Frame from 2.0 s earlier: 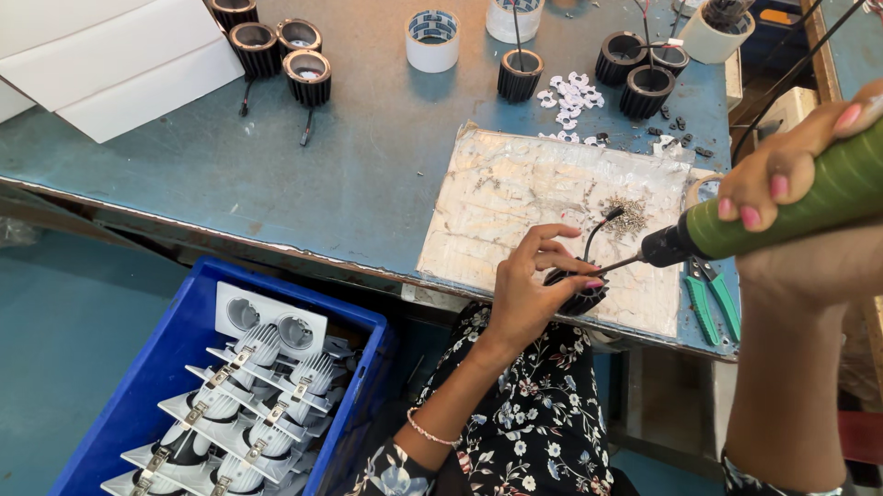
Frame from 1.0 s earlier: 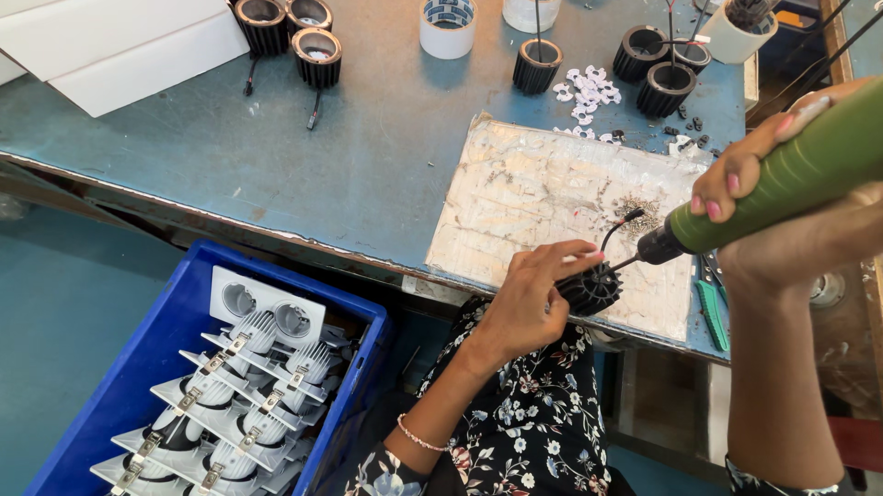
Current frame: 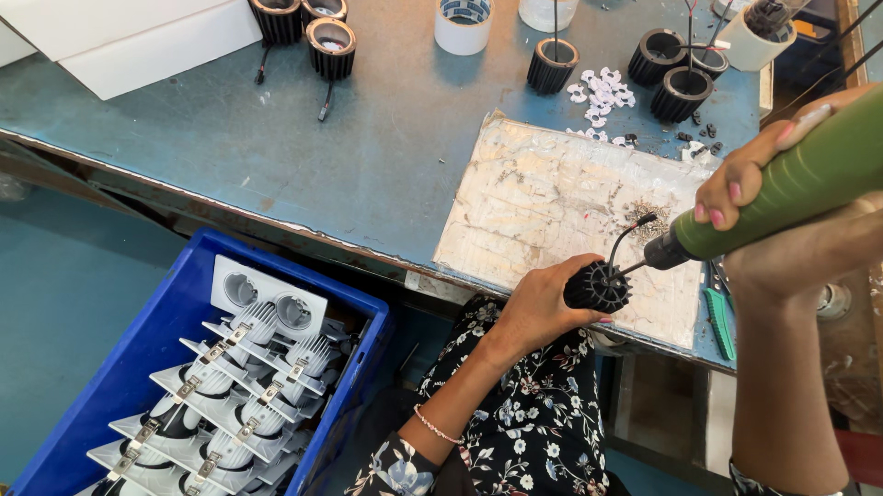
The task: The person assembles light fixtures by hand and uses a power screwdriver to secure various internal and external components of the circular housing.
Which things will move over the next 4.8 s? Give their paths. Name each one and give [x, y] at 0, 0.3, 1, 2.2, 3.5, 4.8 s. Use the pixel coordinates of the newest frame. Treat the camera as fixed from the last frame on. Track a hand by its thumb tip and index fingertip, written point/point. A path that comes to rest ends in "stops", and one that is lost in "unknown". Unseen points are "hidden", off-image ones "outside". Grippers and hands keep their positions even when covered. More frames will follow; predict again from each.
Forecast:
green power screwdriver: [803, 180] [804, 203] [808, 171] outside [813, 217] [818, 201]
right hand: outside/[778, 176] outside/[788, 189] outside/[771, 172] outside outside/[815, 193] outside/[803, 190]

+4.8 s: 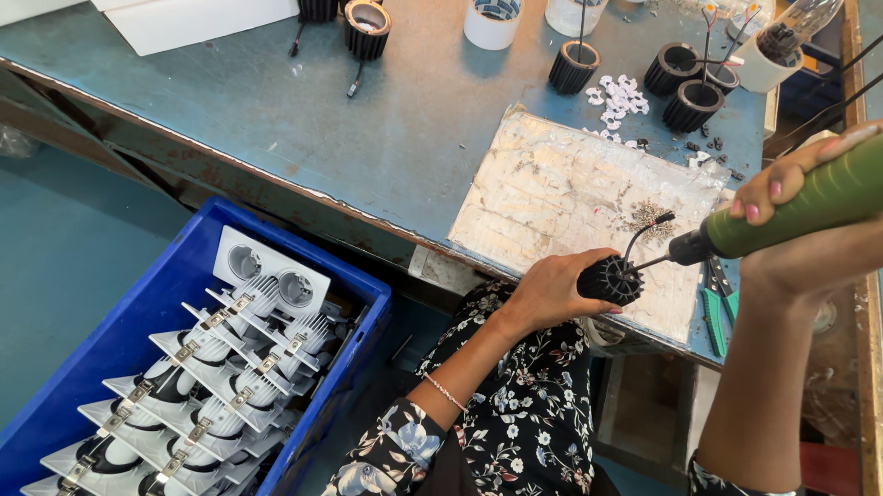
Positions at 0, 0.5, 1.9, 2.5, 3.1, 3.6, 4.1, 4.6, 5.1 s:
green power screwdriver: [821, 198] [814, 195] outside outside outside stops
black finned lamp housing: [610, 282] [607, 279] [615, 300] [661, 324] [801, 390] outside outside outside outside
left hand: [620, 315]/[615, 253] [619, 313]/[614, 252] [627, 301]/[615, 268] [647, 324]/[646, 281] [716, 390]/[699, 322] [607, 260]/[605, 240] [607, 264]/[609, 254] [610, 265]/[610, 256] [602, 272]/[606, 263]
right hand: outside/[808, 188] outside/[801, 191] outside outside [742, 412]/[819, 359] outside outside outside outside

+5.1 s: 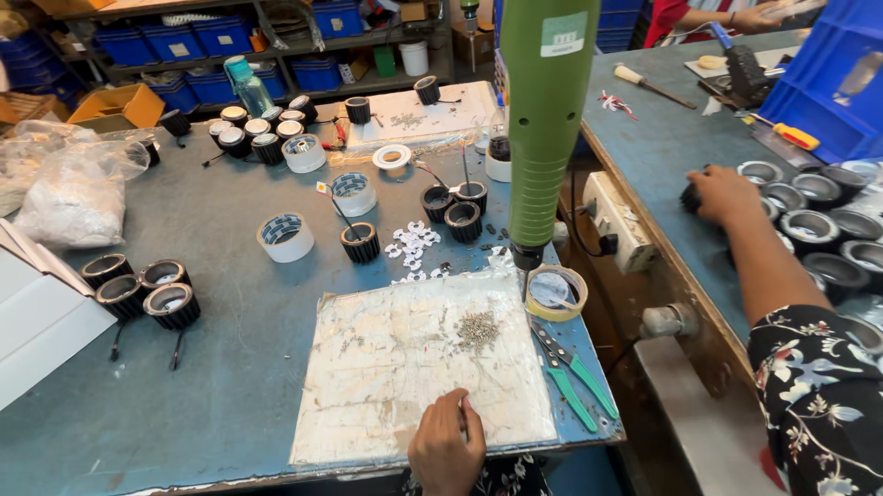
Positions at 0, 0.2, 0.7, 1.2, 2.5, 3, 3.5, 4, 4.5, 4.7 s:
black finned lamp housing: [697, 196] [711, 191] [718, 206] stops
black finned lamp housing: [464, 220] [464, 220] [464, 220] [461, 208] [377, 425] [398, 422] [422, 450] outside outside outside
left hand: [464, 405]/[463, 394] [467, 407]/[466, 395] [479, 409]/[477, 402] [474, 412]/[472, 407] [423, 438]/[402, 381] [420, 442]/[408, 391] [452, 491]/[412, 422] outside/[439, 451] outside/[441, 472] outside/[445, 477]
right hand: [702, 208]/[689, 175] [712, 186]/[711, 151] [497, 224]/[515, 187] [452, 210]/[480, 196] [441, 434]/[449, 410] [440, 456]/[438, 436] [480, 493]/[476, 472] outside/[453, 470] outside/[451, 495] outside

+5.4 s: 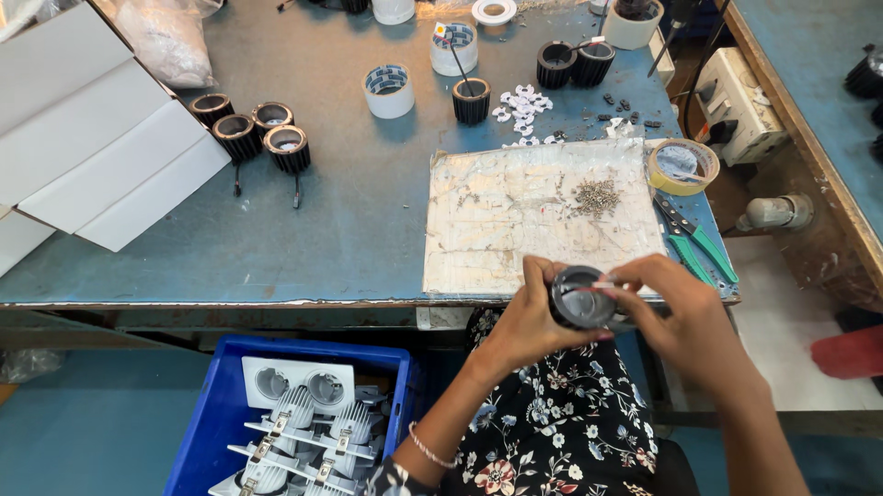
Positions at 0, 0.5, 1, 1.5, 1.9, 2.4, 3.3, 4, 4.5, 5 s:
black finned lamp housing: [582, 299] [571, 265] [567, 262] [561, 262] [557, 261] [561, 253] stops
thin paste applicator stick: hidden hidden hidden [691, 166] [691, 166] [698, 165] [693, 161] [711, 159] stops
left hand: [608, 340]/[558, 272] [596, 299]/[556, 242] [568, 257]/[557, 235] [551, 248]/[552, 249] [553, 249]/[563, 245] [551, 240]/[558, 253] stops
right hand: [613, 297]/[612, 277] [585, 249]/[582, 241] [572, 238]/[569, 226] [570, 244]/[563, 227] [571, 249]/[560, 233] [704, 180]/[705, 162] [704, 169]/[697, 162] [729, 156]/[723, 153] [719, 159]/[708, 155] [726, 161]/[719, 158]

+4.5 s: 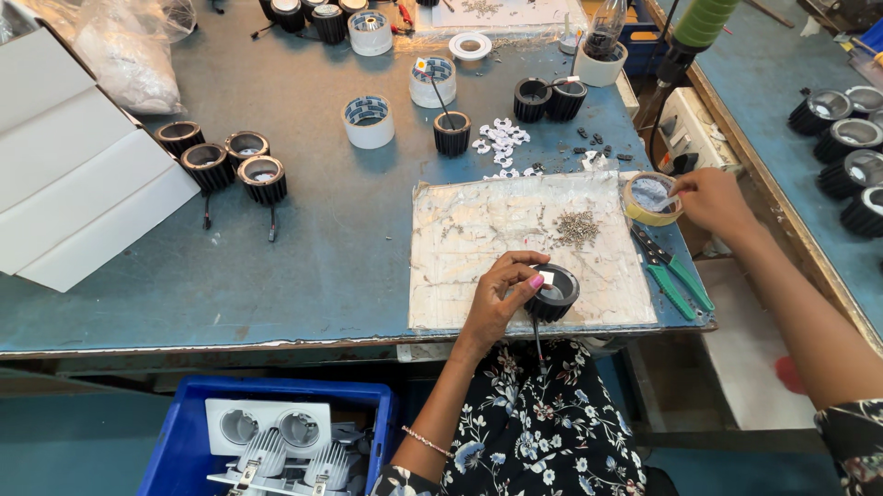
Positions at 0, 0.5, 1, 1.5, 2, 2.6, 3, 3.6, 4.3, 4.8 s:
thin paste applicator stick: [668, 200] [673, 197] [673, 197] [663, 203] [662, 198] [568, 273] [568, 279] [557, 289] stops
right hand: [682, 196]/[672, 191] [689, 197]/[682, 194] [681, 205]/[676, 201] [683, 206]/[675, 205] [682, 201]/[673, 200] [593, 277]/[578, 272] [584, 288]/[578, 276] [577, 313]/[568, 295] [581, 302]/[571, 287] [580, 308]/[575, 297]

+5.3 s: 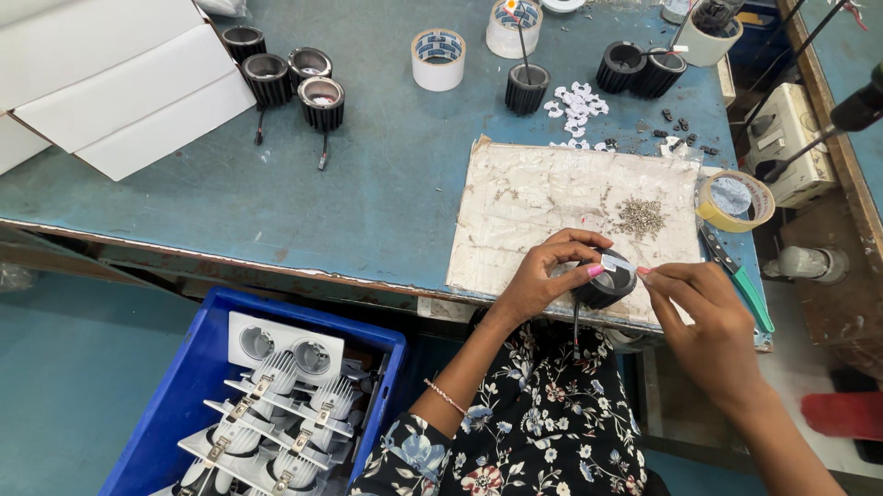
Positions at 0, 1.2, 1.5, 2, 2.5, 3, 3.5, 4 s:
black finned lamp housing: [604, 278] [608, 280] [611, 280] [611, 279] [613, 276] [617, 279] [615, 284] [603, 306]
thin paste applicator stick: [632, 267] [634, 263] [636, 261] [634, 278] [764, 211] [753, 201] stops
left hand: [594, 270]/[603, 264] [597, 271]/[604, 267] [598, 271]/[605, 267] [599, 271]/[607, 265] [599, 270]/[605, 266] [616, 290]/[613, 267] [617, 314]/[598, 261] [622, 340]/[584, 274]
right hand: [651, 291]/[647, 276] [657, 276]/[654, 261] [660, 275]/[655, 262] [653, 307]/[653, 289] [766, 224]/[765, 216] [729, 219]/[734, 210] [629, 276]/[622, 268] [614, 311]/[618, 312]

